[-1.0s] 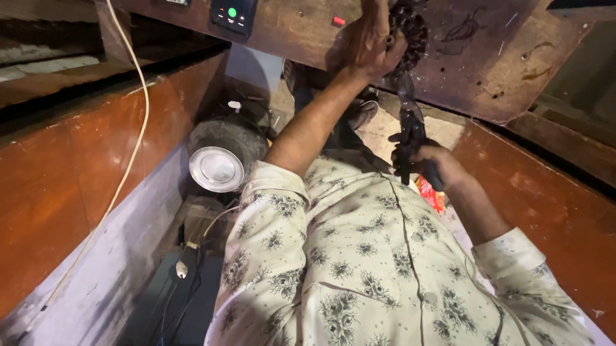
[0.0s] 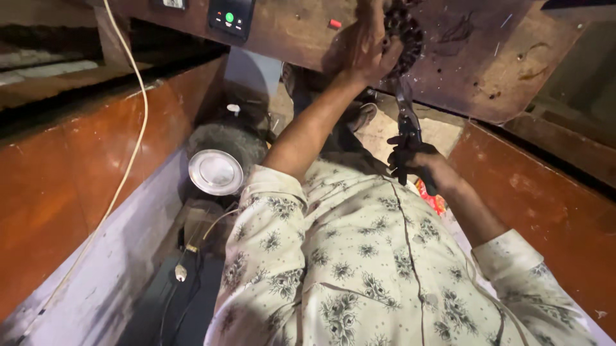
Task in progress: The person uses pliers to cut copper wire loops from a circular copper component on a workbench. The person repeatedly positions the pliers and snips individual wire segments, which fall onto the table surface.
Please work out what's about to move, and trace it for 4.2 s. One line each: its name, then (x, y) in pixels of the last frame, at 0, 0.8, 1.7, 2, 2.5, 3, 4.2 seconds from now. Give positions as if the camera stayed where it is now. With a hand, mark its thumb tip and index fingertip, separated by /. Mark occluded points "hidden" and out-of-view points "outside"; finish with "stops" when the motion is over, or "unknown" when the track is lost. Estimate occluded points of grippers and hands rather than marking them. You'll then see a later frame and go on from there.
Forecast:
dark round slotted stator with copper wire: (400, 40) (404, 43) (401, 43) (401, 45) (405, 41) (411, 41) (412, 56)
left hand: (395, 36)/outside (400, 42)/outside (414, 54)/outside (410, 74)/outside (405, 66)/outside (412, 72)/outside (357, 46)/(333, 11)
right hand: (410, 161)/(392, 143) (399, 149)/(398, 140) (408, 158)/(392, 148) (397, 154)/(392, 132) (395, 145)/(390, 125) (397, 142)/(395, 127) (400, 144)/(407, 126)

